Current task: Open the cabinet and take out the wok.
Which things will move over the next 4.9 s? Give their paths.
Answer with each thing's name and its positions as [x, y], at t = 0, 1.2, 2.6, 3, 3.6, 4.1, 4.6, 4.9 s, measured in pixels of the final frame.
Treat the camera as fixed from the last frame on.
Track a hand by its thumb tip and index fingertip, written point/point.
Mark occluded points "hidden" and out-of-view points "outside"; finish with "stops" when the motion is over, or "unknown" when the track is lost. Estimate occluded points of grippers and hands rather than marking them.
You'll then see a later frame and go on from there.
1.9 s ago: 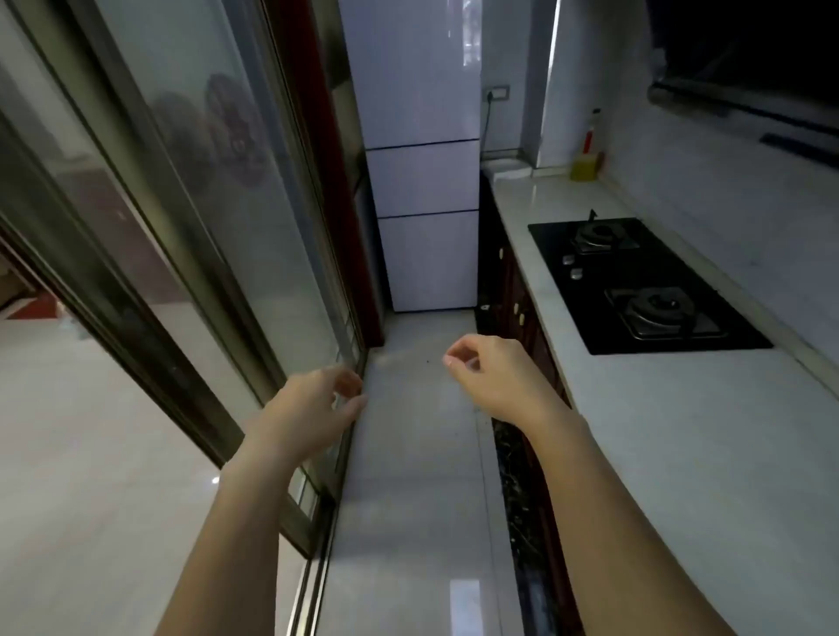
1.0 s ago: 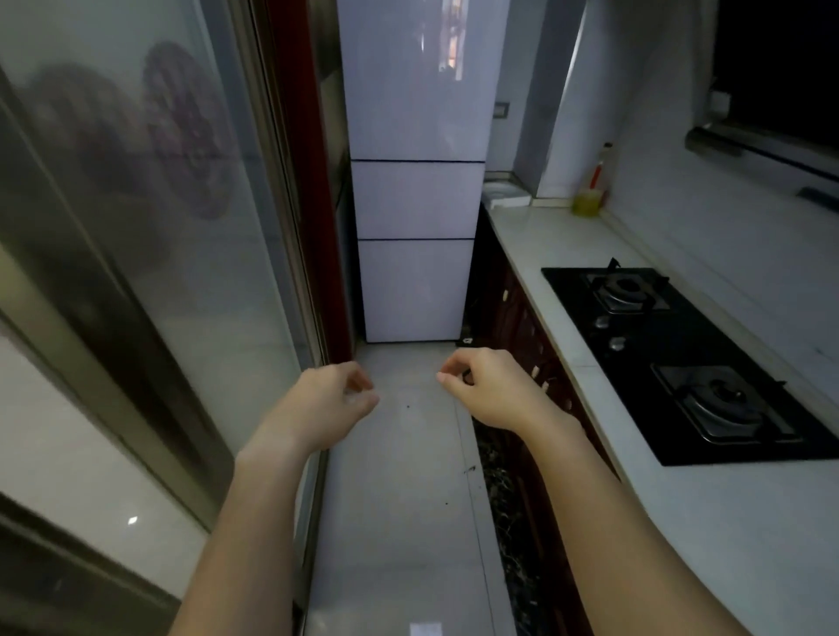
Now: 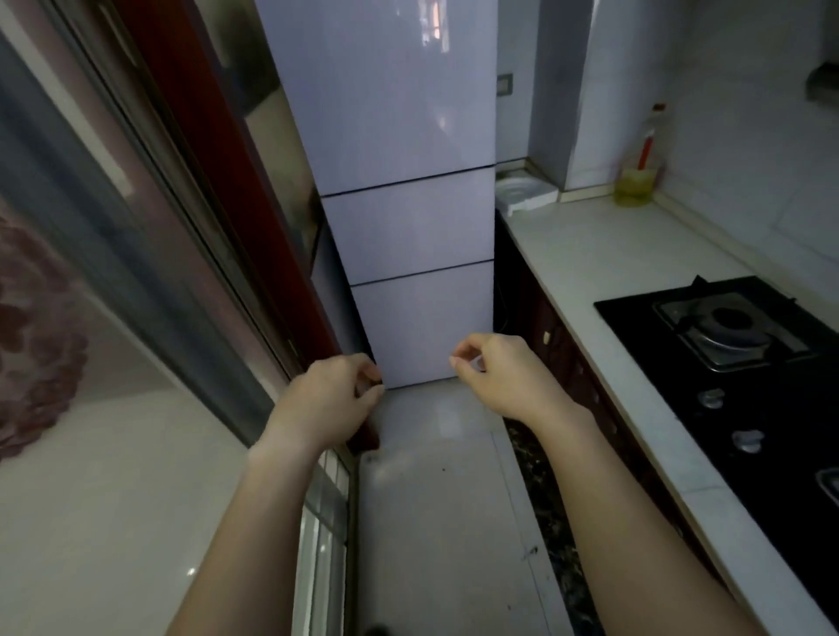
red wooden cabinet door with vent holes: hidden [656, 541] [656, 541] [656, 541] [632, 539] [619, 543] [594, 582] [590, 635]
left hand: [383, 385]/[379, 379] [536, 249]/[540, 251] [574, 401]/[581, 405] [609, 459]/[633, 461] [606, 484]/[626, 483] [593, 491]/[612, 492] [549, 536]/[567, 543] [520, 590]/[544, 601]
right hand: [454, 359]/[457, 357] [582, 248]/[587, 255] [604, 427]/[603, 443] [629, 477]/[641, 495] [628, 492]/[612, 495] [600, 511]/[584, 503] [548, 526]/[562, 550] [530, 591]/[536, 619]

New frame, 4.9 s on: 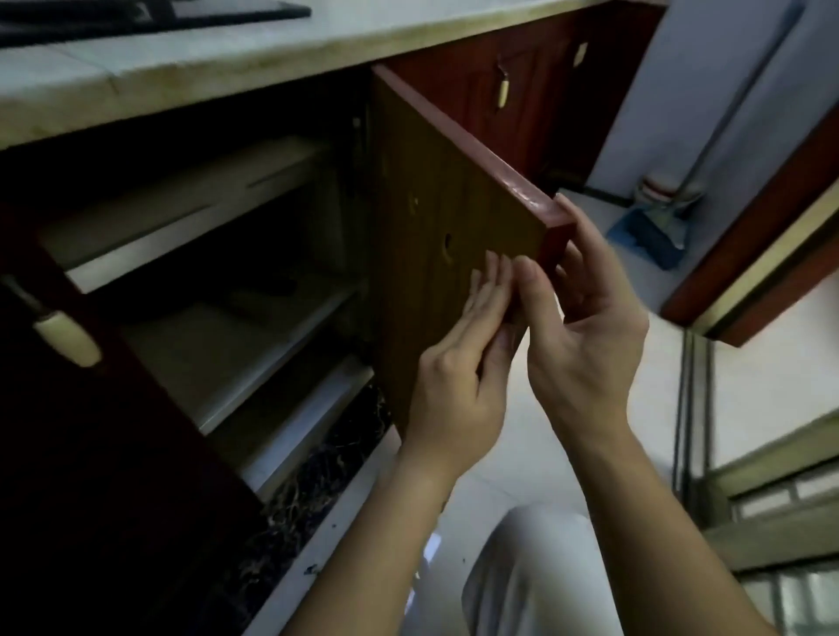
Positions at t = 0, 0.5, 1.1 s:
red wooden cabinet door with vent holes: [446, 249] [468, 248] [468, 243]
left hand: [510, 328]/[497, 263] [596, 298]/[598, 214] [589, 272]/[621, 186]
right hand: [524, 260]/[563, 204] [637, 218]/[675, 172] [642, 235]/[687, 177]

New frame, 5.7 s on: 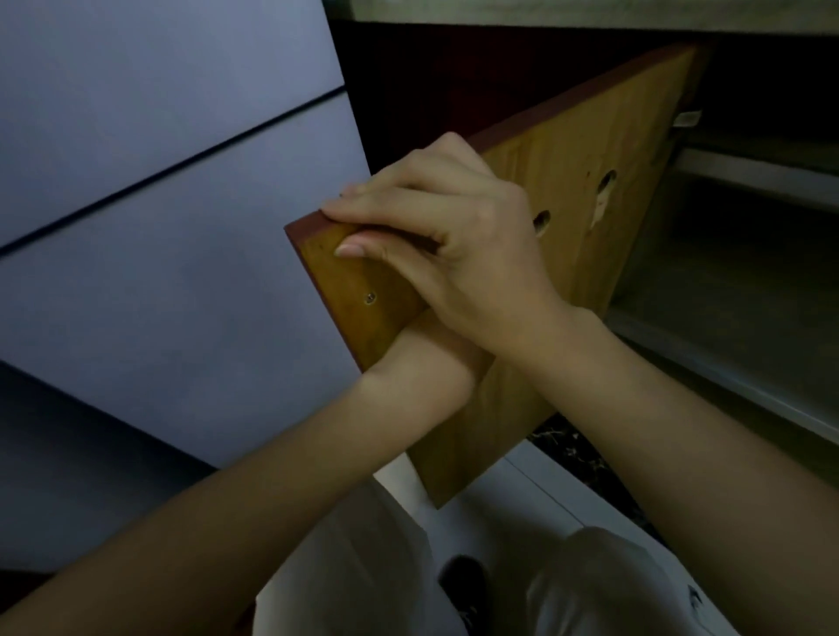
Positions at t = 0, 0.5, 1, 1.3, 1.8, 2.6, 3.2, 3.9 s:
red wooden cabinet door with vent holes: hidden [471, 248] [449, 263] [550, 318] stops

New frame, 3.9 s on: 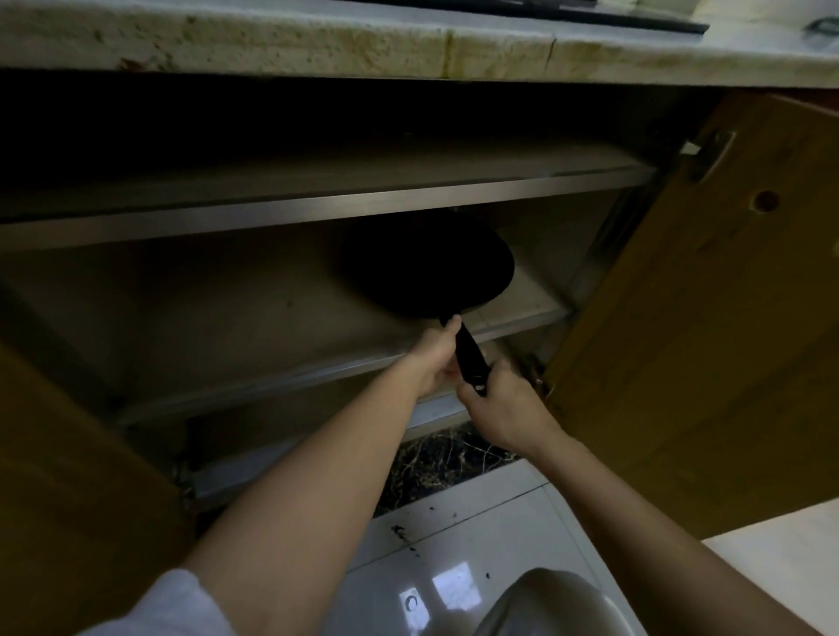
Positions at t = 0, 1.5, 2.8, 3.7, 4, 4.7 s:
black wok: [430, 266] [497, 161] hidden hidden hidden outside
left hand: [457, 318]/[470, 343] [506, 366]/[511, 395] unknown
right hand: [458, 382]/[473, 384] [508, 379]/[495, 422] unknown

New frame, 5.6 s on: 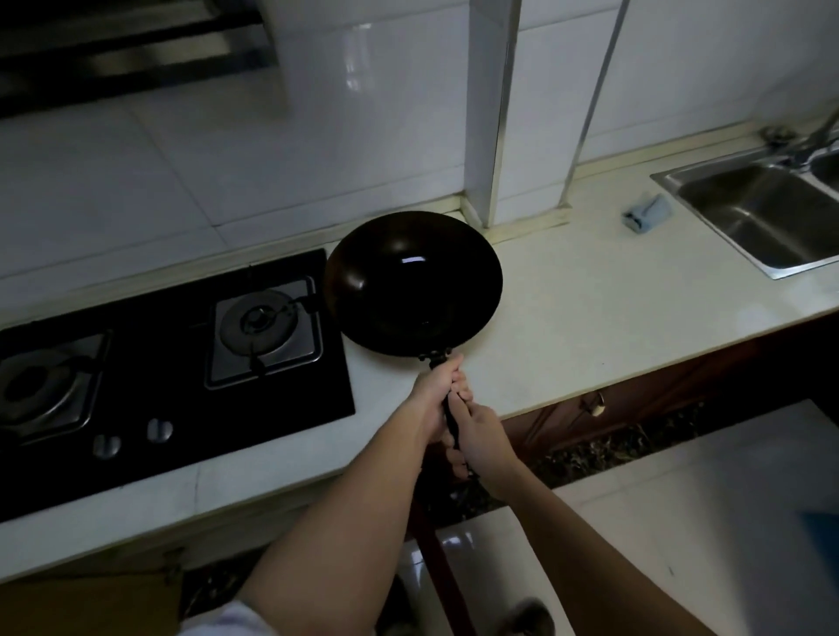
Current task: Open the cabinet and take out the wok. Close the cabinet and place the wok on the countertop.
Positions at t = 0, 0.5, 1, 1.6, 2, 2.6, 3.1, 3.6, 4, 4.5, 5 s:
red wooden cabinet door with vent holes: [439, 570] [439, 570] [439, 570] [439, 570] [439, 570] [441, 563] [422, 571] [369, 540] [337, 532] [324, 520] [305, 508]
black wok: [413, 285] [420, 280] [411, 268] stops
left hand: [464, 361]/[454, 377] [465, 360]/[455, 371] [446, 359]/[445, 360] [425, 344]/[438, 362] [410, 399]/[410, 396] outside/[428, 553] outside/[398, 571] outside outside/[219, 626] [220, 623]/[184, 577] [220, 578]/[188, 535]
right hand: [450, 395]/[445, 424] [443, 377]/[432, 398] [432, 362]/[428, 385] [427, 362]/[425, 388] [420, 424]/[419, 443] [461, 621]/[443, 553] outside/[409, 568] outside/[342, 580] outside/[285, 594] [252, 589]/[264, 556] [237, 544]/[242, 532]

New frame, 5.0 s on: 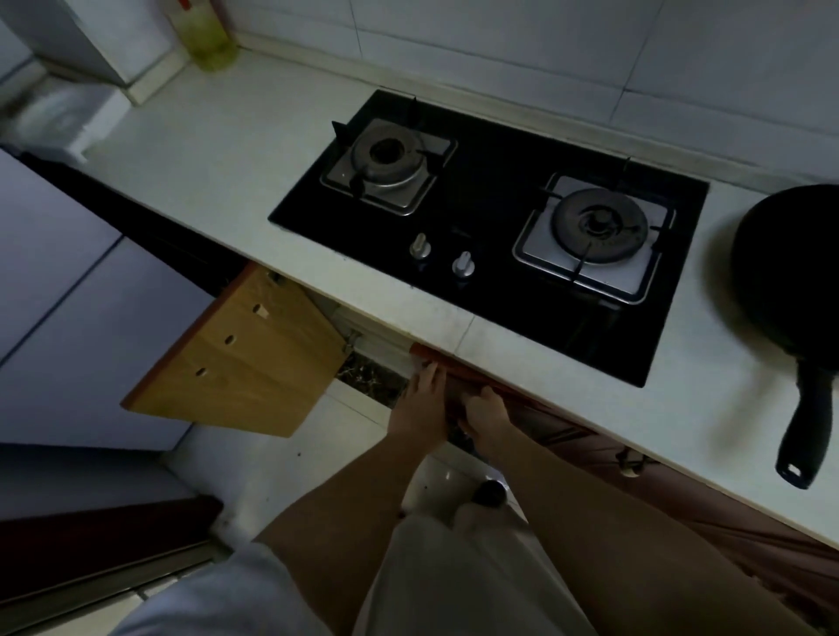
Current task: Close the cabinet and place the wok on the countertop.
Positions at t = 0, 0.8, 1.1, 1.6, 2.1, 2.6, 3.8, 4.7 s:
red wooden cabinet door with vent holes: [249, 361] [249, 361] [249, 361] [262, 343] [252, 351] [300, 344] [342, 320] [323, 299]
left hand: [444, 416]/[439, 365] [315, 396]/[316, 396] [178, 385]/[185, 364] [142, 368]/[140, 342] [166, 351]/[172, 356] [236, 380]/[258, 376] [342, 344]/[371, 332] [375, 335]/[377, 332]
right hand: [464, 402]/[466, 393] [371, 401]/[366, 417] [222, 400]/[234, 390] [167, 365]/[163, 329] [183, 368]/[184, 338] [252, 394]/[270, 358] [360, 350]/[380, 334] [401, 346]/[405, 337]

